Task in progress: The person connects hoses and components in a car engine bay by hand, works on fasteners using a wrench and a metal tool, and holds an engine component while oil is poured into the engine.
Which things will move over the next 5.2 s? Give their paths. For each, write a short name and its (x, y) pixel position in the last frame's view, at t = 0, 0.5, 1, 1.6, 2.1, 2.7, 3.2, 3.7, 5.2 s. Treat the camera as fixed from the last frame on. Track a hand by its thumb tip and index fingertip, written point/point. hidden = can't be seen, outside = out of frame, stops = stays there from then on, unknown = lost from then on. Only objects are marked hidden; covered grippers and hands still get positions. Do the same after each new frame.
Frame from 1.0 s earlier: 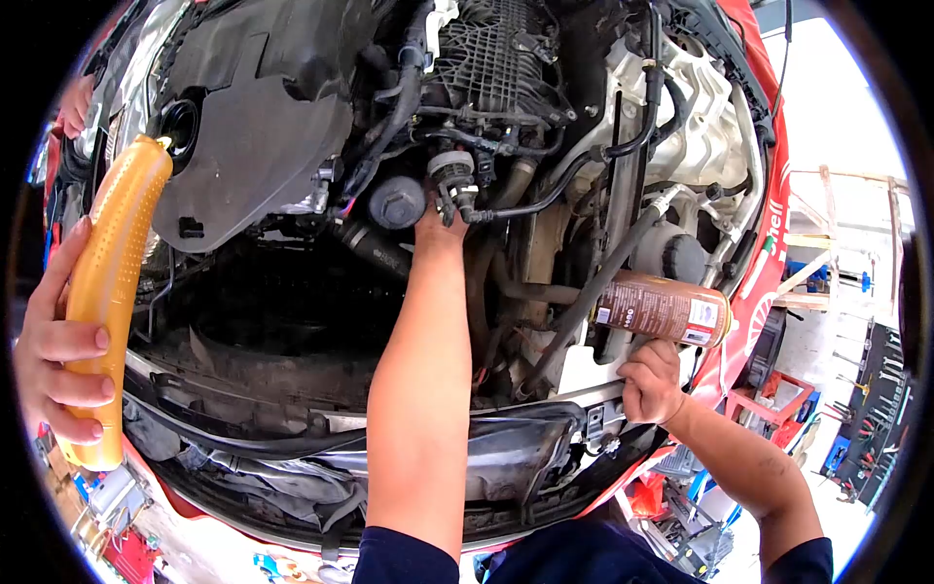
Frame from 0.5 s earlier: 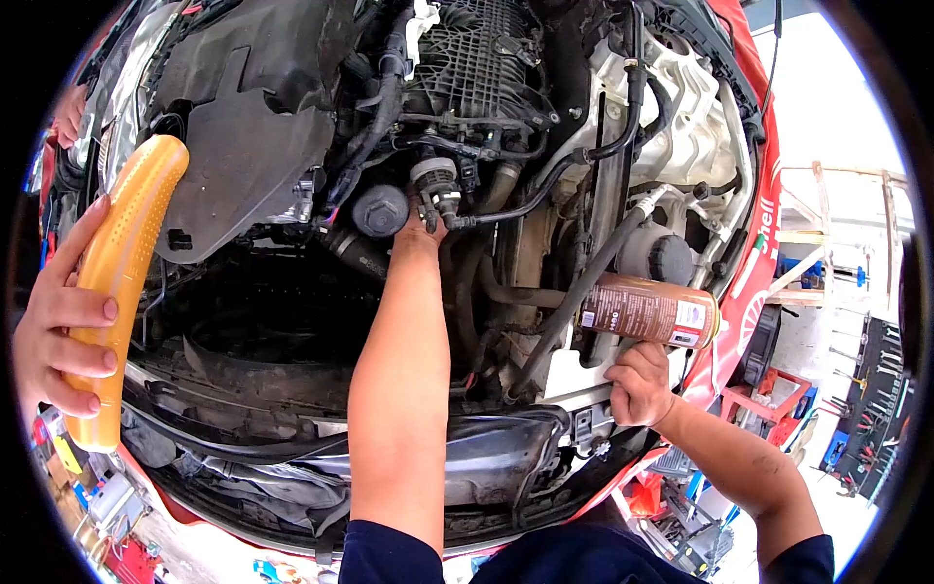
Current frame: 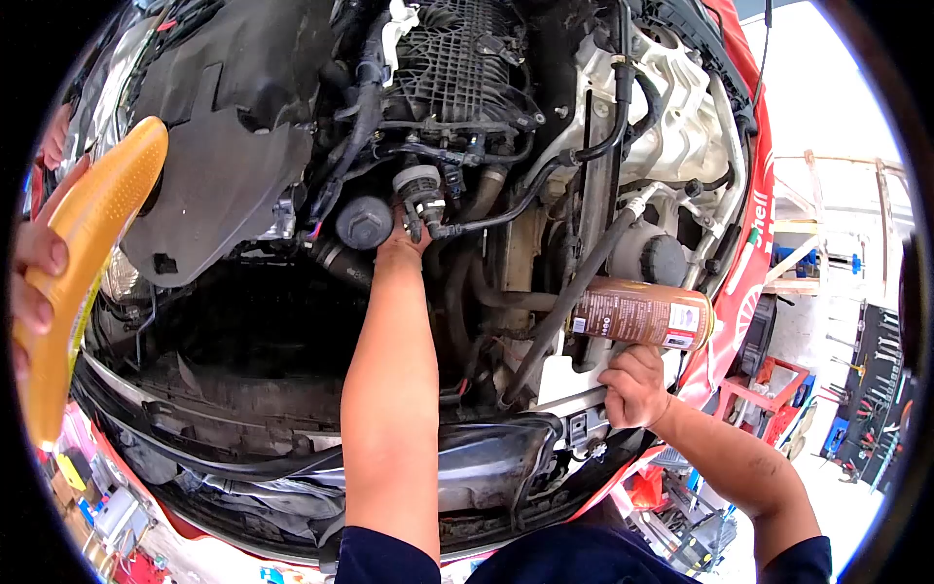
left hand: (393, 185)/(409, 175) (392, 180)/(412, 171) (430, 197)/(420, 190) (433, 204)/(420, 194) (390, 192)/(392, 171) (389, 180)/(378, 157) (417, 177)/(433, 168) (390, 194)/(409, 180) (401, 213)/(417, 191)

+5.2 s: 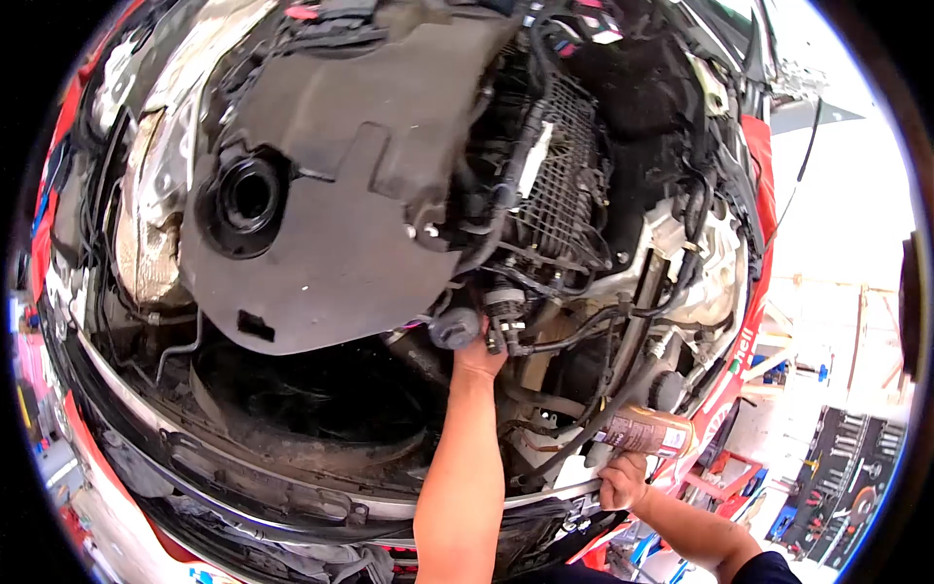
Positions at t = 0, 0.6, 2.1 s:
left hand: (459, 303)/(479, 287) (452, 311)/(471, 295) (450, 341)/(449, 324)

